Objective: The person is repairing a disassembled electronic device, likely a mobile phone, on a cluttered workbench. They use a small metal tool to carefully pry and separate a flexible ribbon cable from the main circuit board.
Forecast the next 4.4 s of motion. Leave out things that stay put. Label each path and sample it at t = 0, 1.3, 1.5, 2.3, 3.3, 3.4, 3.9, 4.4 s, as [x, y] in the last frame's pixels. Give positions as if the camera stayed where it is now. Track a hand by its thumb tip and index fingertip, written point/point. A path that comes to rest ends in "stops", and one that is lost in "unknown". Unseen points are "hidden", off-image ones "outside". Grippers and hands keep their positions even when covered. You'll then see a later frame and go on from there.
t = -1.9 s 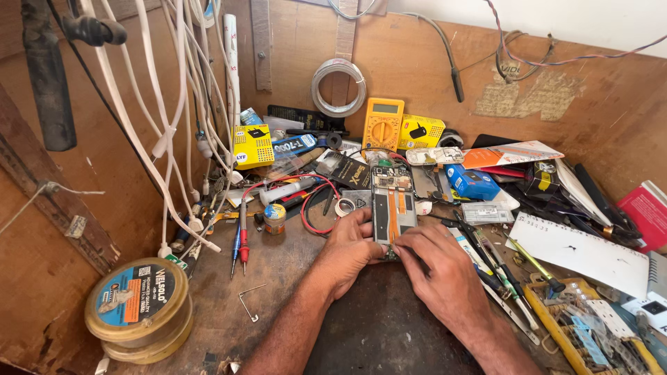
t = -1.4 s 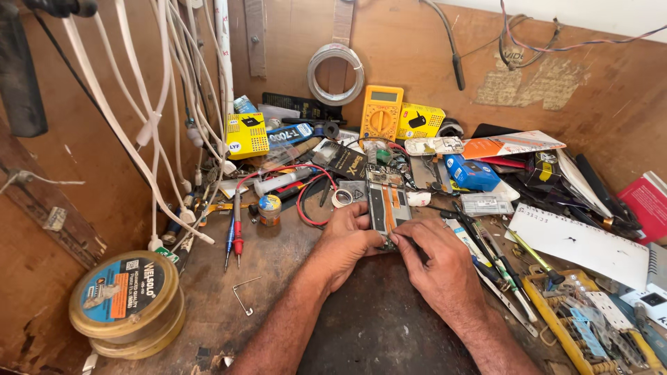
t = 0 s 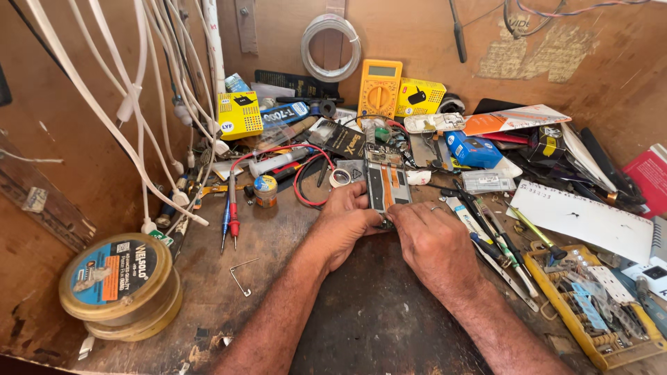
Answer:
left hand: [385, 218]/[390, 188] [382, 218]/[390, 185] [381, 217]/[389, 183] [379, 218]/[389, 179] [376, 223]/[387, 181] [376, 221]/[385, 180] [374, 212]/[382, 176] [375, 210]/[378, 178]
right hand: [396, 222]/[395, 211] [394, 222]/[399, 209] [396, 217]/[399, 208] [407, 208]/[411, 203] [399, 216]/[404, 208] [397, 217]/[404, 209] [476, 194]/[476, 186] [468, 210]/[474, 205]

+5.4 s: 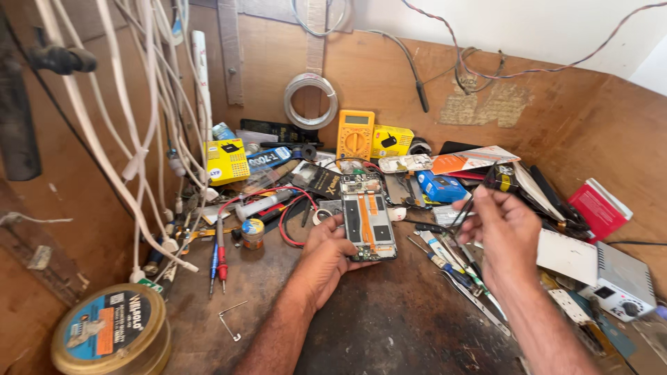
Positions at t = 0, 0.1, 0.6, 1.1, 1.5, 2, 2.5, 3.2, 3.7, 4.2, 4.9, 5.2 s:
disassembled phone with orange ribbon cables: [367, 218] [367, 218] [366, 212] [360, 211] [354, 208] [356, 208] [357, 210] stops
black tweezers: [466, 210] [450, 213] [426, 229] [413, 240] [402, 247] [400, 249] [390, 250] [384, 249] [387, 242] [385, 244] stops
left hand: [355, 250]/[359, 215] [356, 252]/[360, 214] [352, 236]/[357, 209] [349, 236]/[353, 209] [343, 236]/[344, 205] [345, 232]/[345, 203] [345, 230]/[349, 203] stops
right hand: [479, 193]/[470, 194] [463, 203]/[455, 203] [432, 233]/[425, 224] [420, 243]/[414, 236] [410, 251]/[407, 241] [397, 253]/[398, 244] [389, 252]/[392, 243] stops

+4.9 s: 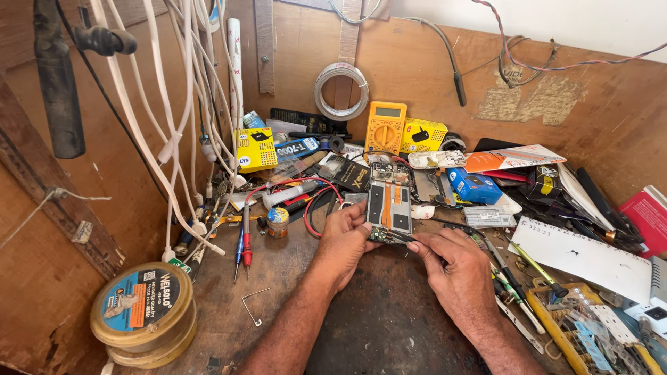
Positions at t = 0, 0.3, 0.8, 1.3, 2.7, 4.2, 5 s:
black tweezers: [412, 241] [409, 241] [473, 246] [499, 251] [500, 268] stops
left hand: [370, 223]/[378, 201] [371, 224]/[377, 200] [375, 225]/[378, 202] [383, 228]/[385, 203] [382, 224]/[387, 217] [382, 232]/[388, 205] [383, 233]/[387, 206]
right hand: [412, 248]/[416, 238] [412, 250]/[414, 238] [460, 236]/[462, 231] [493, 256]/[507, 247] [356, 209]/[349, 187] [409, 246]/[412, 239] [403, 246]/[406, 246]

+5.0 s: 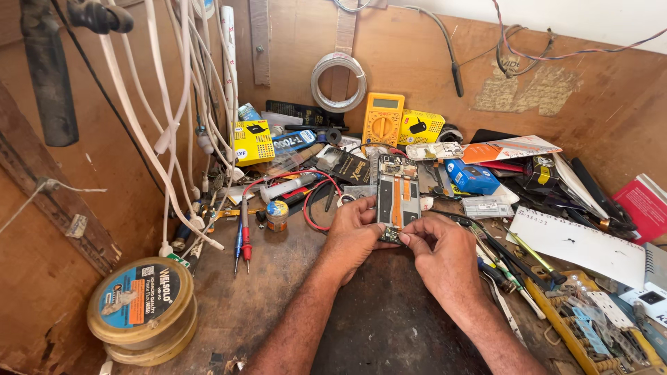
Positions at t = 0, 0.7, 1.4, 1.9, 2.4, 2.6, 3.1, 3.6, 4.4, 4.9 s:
disassembled phone with orange ribbon cables: [398, 200] [399, 201] [400, 201] [398, 201] [394, 198] [386, 193] [385, 190] [381, 198] [382, 200] [385, 186]
left hand: [385, 224]/[388, 198] [385, 226]/[392, 200] [383, 228]/[392, 201] [384, 227]/[391, 201] [382, 225]/[385, 198] [378, 222]/[371, 195] [377, 220]/[376, 194] [379, 221]/[383, 200] [377, 219]/[382, 202] [379, 219]/[379, 194]
right hand: [405, 237]/[408, 237] [404, 237]/[407, 235] [406, 235]/[407, 235] [403, 235]/[407, 236] [417, 236]/[419, 234] [419, 242]/[422, 238] [415, 241]/[417, 236] [414, 240]/[417, 236] [411, 234]/[418, 242] [420, 238]/[422, 237]

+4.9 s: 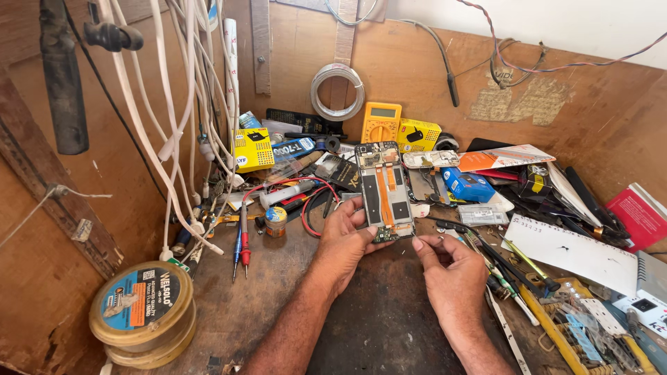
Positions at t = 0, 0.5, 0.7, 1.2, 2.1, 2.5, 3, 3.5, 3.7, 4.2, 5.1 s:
disassembled phone with orange ribbon cables: [384, 193] [376, 195] [375, 195] [386, 203] [385, 204] [368, 209] [357, 201] [359, 205] [368, 210] [375, 216] [379, 221]
yellow-green precision screwdriver: [530, 262] [530, 262] [530, 262] [524, 253] [486, 221] [478, 222] [438, 216] [431, 201] [475, 194] [410, 145] [425, 178]
small clear plastic bag: [351, 198] [351, 198] [351, 198] [351, 198] [351, 198] [351, 198] [351, 198] [409, 196] [425, 176] [369, 150] [370, 176]
left hand: [378, 225]/[378, 201] [375, 224]/[377, 199] [374, 223]/[371, 199] [382, 231]/[380, 201] [389, 222]/[379, 198] [362, 201]/[365, 196] [347, 202]/[345, 193] [349, 201]/[351, 195] [358, 203]/[358, 198] [365, 207]/[366, 199] [367, 212]/[370, 205]
right hand: [418, 245]/[420, 243] [417, 255]/[427, 246] [408, 268]/[433, 245] [529, 257]/[546, 261] [481, 222]/[485, 212] [489, 207]/[472, 213] [421, 215]/[426, 219] [410, 205]/[412, 206] [449, 189]/[452, 192] [388, 148]/[393, 159] [402, 188]/[414, 197]

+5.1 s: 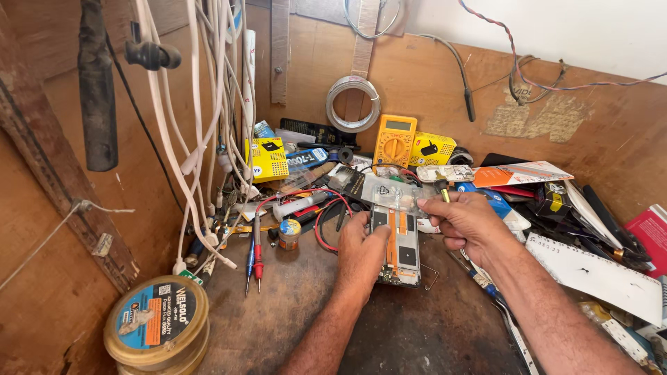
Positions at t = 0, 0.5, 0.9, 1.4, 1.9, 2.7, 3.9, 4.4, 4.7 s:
disassembled phone with orange ribbon cables: [396, 237] [394, 229] [389, 223] [390, 229] stops
yellow-green precision screwdriver: [445, 196] [466, 247] [473, 246] [465, 237] [475, 236] [447, 243] [433, 247] stops
left hand: [385, 228]/[387, 220] [393, 228]/[387, 213] [395, 241]/[382, 210] [396, 245]/[393, 219] [394, 246]/[391, 222] stops
right hand: [420, 204]/[432, 213] [486, 212]/[459, 223] [502, 223]/[472, 230] [456, 240]/[460, 232] [460, 238]/[488, 219] [438, 248]/[478, 210] [423, 258]/[447, 217] [418, 255]/[444, 218] [421, 260]/[446, 221]

